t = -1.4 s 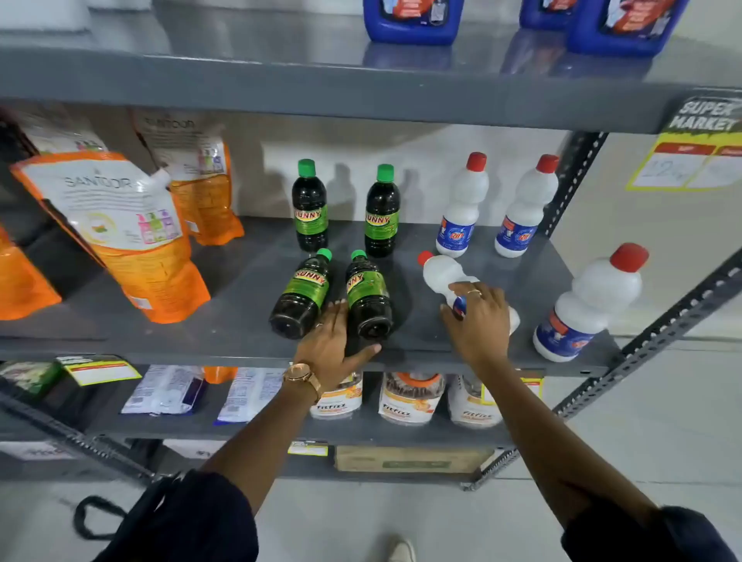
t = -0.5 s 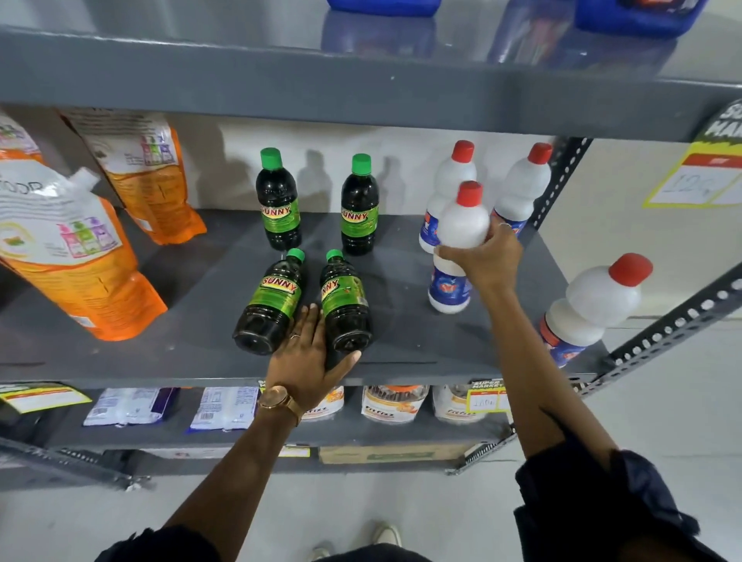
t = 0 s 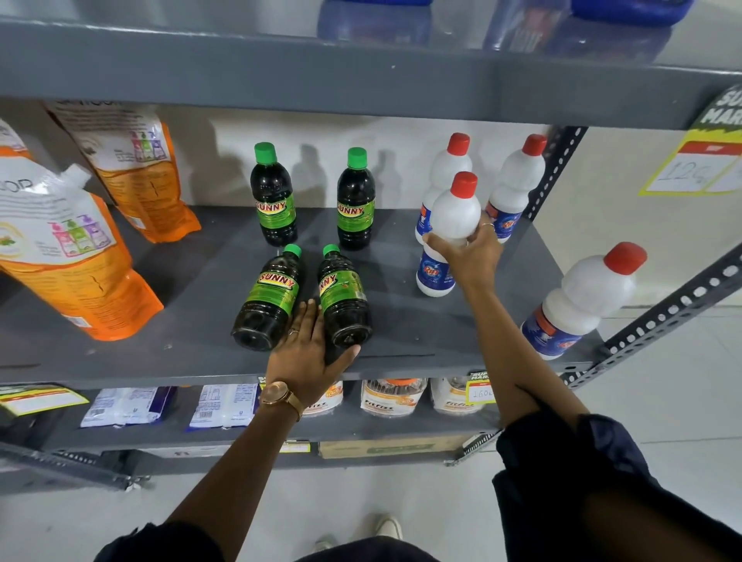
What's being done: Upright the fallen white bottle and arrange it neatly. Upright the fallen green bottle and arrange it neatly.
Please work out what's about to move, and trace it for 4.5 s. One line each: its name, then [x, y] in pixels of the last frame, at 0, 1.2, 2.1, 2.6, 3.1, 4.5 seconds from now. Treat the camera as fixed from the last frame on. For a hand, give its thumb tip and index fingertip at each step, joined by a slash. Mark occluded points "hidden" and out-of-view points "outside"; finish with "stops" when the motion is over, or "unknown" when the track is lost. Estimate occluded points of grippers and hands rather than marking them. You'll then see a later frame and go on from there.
white bottle with red cap: [448, 236] [490, 299] [494, 303] stops
dark bottle with green cap: [342, 297] [342, 297] [342, 297] [342, 297] [342, 297] [368, 251]
left hand: [354, 346]/[318, 305] [355, 350]/[318, 311] [355, 350]/[318, 309] [355, 349]/[320, 309] [355, 349]/[317, 312] [236, 318]/[224, 285]
right hand: [426, 233]/[458, 214] [451, 332]/[485, 311] [456, 353]/[483, 320] [454, 349]/[486, 328] [454, 346]/[491, 327] [339, 260]/[378, 238]

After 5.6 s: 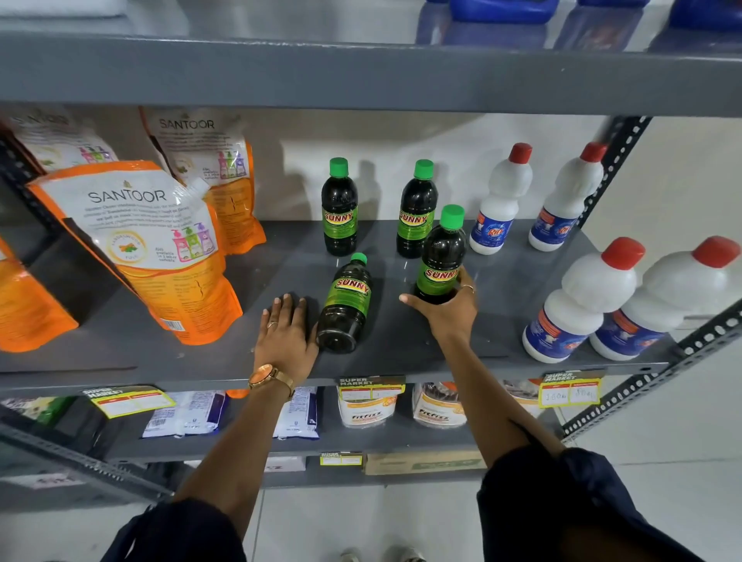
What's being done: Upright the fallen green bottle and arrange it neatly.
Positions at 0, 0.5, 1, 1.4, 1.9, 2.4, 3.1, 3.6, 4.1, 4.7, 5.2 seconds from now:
dark bottle with green cap: [441, 260] [452, 298] [457, 314] stops
dark bottle with green cap: [345, 304] [345, 304] [345, 304] [345, 304] [345, 304] [342, 301] [343, 263] [344, 262] [346, 293] [348, 315] [347, 315]
left hand: [313, 323]/[299, 294] [315, 324]/[300, 296] [315, 324]/[301, 296] [314, 324]/[301, 297] [310, 320]/[301, 297] [293, 323]/[293, 297] [295, 322]/[294, 296] [295, 323]/[293, 297] [296, 324]/[292, 299] [294, 324]/[293, 300] [365, 371]/[326, 331]
right hand: [403, 295]/[449, 268] [418, 333]/[454, 315] [420, 349]/[461, 325] [420, 349]/[462, 325] [410, 377]/[454, 350] [309, 307]/[344, 302] [310, 297]/[354, 270] [316, 304]/[347, 284] [324, 343]/[352, 321] [326, 371]/[358, 339] [422, 351]/[473, 335]

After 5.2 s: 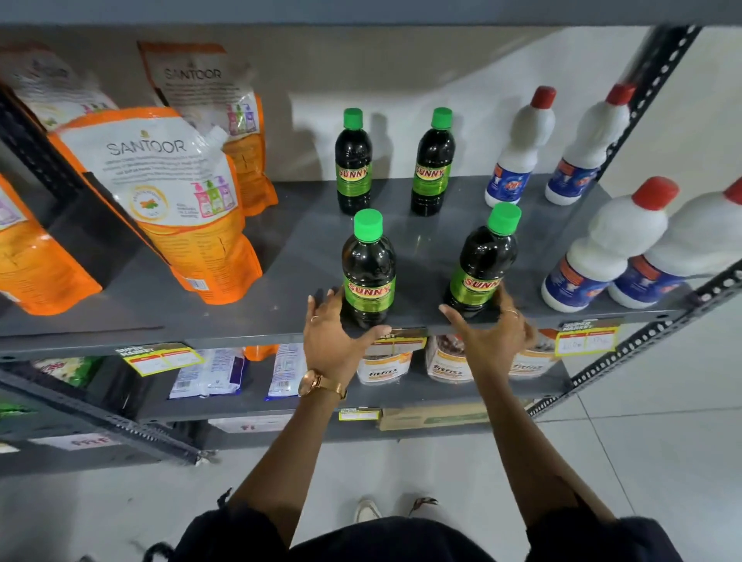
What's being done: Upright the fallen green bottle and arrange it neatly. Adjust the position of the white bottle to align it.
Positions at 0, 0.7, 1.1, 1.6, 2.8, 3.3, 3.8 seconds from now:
white bottle with red cap: [604, 247] [604, 247] [604, 247] [604, 247] [586, 249] [584, 251] [579, 251]
left hand: [388, 323]/[347, 287] [390, 317]/[355, 301] [385, 319]/[352, 295] [385, 319]/[353, 295] [598, 299]/[571, 259] [597, 307]/[562, 266] [595, 306]/[554, 270]
right hand: [444, 303]/[493, 287] [448, 310]/[482, 295] [448, 311]/[484, 291] [446, 310]/[485, 288] [554, 307]/[571, 282] [622, 299]/[681, 286] [622, 294]/[655, 277]

